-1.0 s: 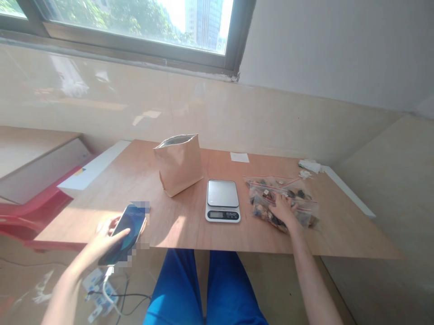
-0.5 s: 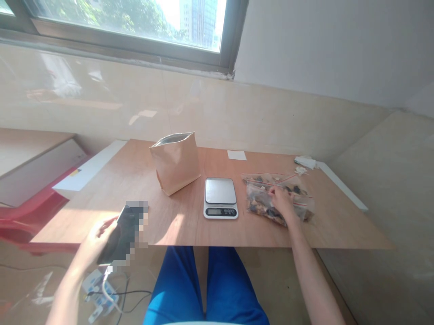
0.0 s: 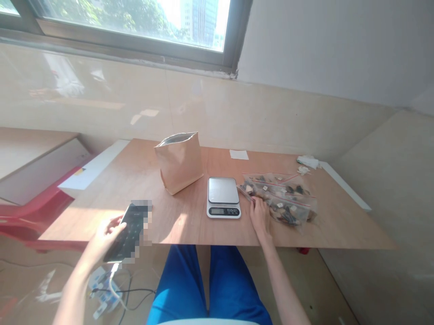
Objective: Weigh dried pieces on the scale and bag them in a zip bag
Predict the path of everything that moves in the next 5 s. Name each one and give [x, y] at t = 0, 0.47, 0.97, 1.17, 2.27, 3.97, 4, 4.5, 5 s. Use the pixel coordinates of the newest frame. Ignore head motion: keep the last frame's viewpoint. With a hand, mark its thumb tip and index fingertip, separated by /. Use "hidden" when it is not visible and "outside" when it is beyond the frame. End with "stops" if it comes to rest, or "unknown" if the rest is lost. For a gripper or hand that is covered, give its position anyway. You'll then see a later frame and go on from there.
clear zip bag of dried pieces: [258, 196] [258, 195] [258, 196] [258, 196] [197, 210] [191, 193] [190, 193] [187, 198] [190, 199]
left hand: [125, 221]/[124, 217] [137, 222]/[123, 215] [128, 226]/[129, 217] [126, 233]/[124, 218] [208, 211]/[210, 219] [181, 198]/[188, 189] [180, 198]/[187, 189] [185, 197]/[185, 190] [185, 199]/[186, 192]
right hand: [254, 199]/[250, 198] [252, 203]/[250, 204] [253, 203]/[249, 205] [253, 204]/[250, 205] [214, 212]/[208, 213] [193, 195]/[185, 187] [191, 195]/[184, 188] [186, 197]/[183, 193] [186, 205]/[180, 199]

